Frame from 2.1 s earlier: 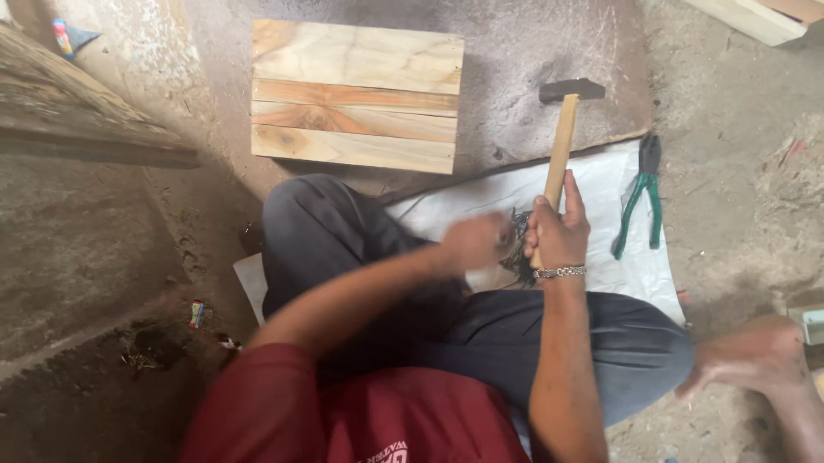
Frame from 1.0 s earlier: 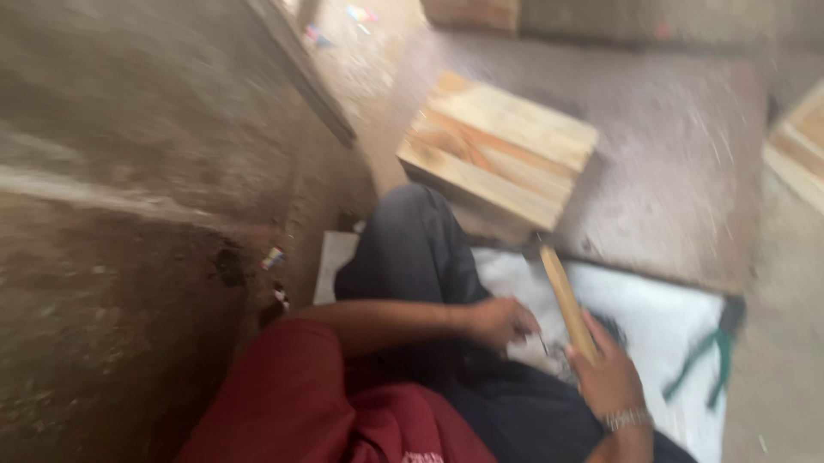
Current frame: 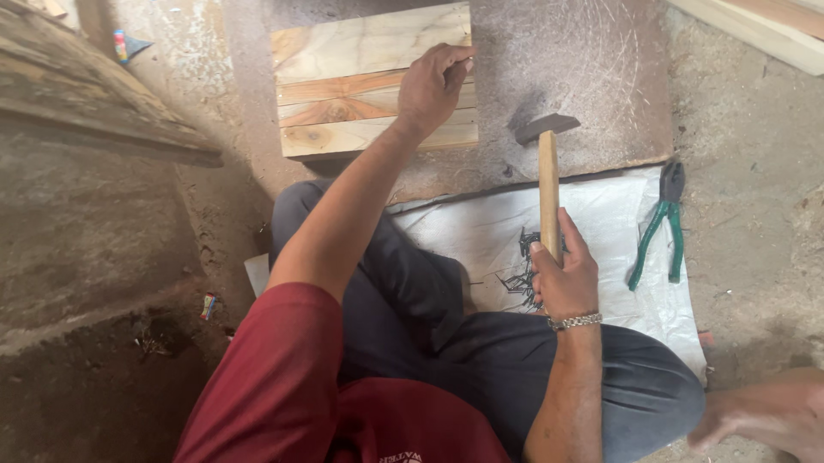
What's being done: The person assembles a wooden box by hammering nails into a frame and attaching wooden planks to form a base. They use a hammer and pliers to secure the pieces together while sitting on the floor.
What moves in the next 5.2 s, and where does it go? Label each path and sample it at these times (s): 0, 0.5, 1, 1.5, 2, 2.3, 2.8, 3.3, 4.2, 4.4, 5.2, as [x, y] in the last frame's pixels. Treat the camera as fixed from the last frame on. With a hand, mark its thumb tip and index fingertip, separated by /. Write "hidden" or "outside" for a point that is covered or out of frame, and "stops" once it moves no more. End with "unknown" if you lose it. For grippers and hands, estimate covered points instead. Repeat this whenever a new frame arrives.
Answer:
wooden-handled hammer: [548, 193] [541, 186] [503, 119] [496, 128] [559, 101] [696, 170] [558, 149] [576, 187] [576, 188] [575, 183] [566, 173]
small dark nail: [467, 59] [467, 62] [469, 75] [468, 77] hidden hidden hidden hidden hidden hidden hidden
small dark nail: hidden hidden hidden hidden hidden hidden hidden hidden [447, 119] [464, 68] [476, 73]
left hand: [466, 64]/[470, 53] [464, 68]/[475, 59] [467, 81]/[464, 19] [466, 84]/[454, 18] [459, 82]/[448, 27] [461, 76]/[449, 30] [449, 68]/[440, 26] [510, 287]/[514, 261] [468, 120]/[467, 120] [473, 72]/[475, 65] [477, 75]/[481, 69]
right hand: [532, 247]/[560, 210] [522, 243]/[553, 207] [493, 196]/[522, 151] [495, 198]/[516, 156] [524, 185]/[558, 153] [550, 210]/[588, 168] [512, 222]/[555, 189] [543, 217]/[579, 194] [540, 222]/[581, 200] [537, 220]/[576, 198] [533, 213]/[571, 190]

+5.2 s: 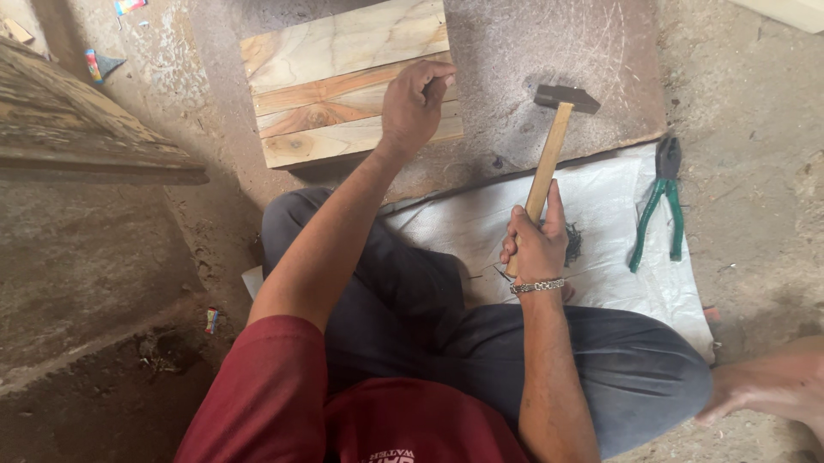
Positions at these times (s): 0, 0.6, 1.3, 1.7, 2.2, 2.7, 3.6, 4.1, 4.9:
wooden-handled hammer: [546, 167] [498, 137] [489, 127] [478, 149] [483, 149] [529, 202] [532, 192] [532, 204] [549, 185]
wooden plank box: [353, 82] [353, 82] [353, 82] [353, 82] [353, 82] [364, 98] [371, 120] [376, 123] [393, 116]
left hand: [449, 78]/[451, 72] [448, 91]/[438, 39] [448, 94]/[427, 26] [443, 95]/[429, 41] [436, 88]/[419, 51] [414, 21]/outside [427, 68]/[401, 44] [379, 69]/[364, 73] [514, 293]/[520, 274]
right hand: [515, 210]/[553, 183] [490, 219]/[516, 172] [490, 210]/[510, 161] [488, 214]/[514, 176] [481, 219]/[502, 182] [502, 244]/[540, 213] [503, 236]/[539, 207] [506, 243]/[542, 213] [527, 223]/[558, 197]

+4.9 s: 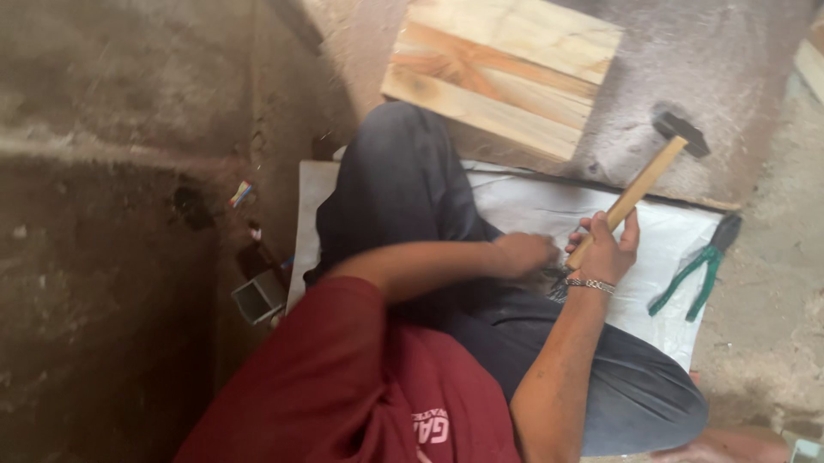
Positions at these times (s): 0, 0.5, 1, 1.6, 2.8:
wooden-handled hammer: [635, 190] [619, 195] [614, 157] [617, 161] [653, 49]
left hand: [540, 277]/[551, 263] [551, 292]/[558, 277] [530, 78]/[540, 64] outside outside
right hand: [598, 216]/[629, 205] [581, 218]/[614, 207] [629, 122]/[651, 115] outside/[598, 3] [605, 121]/[665, 83]

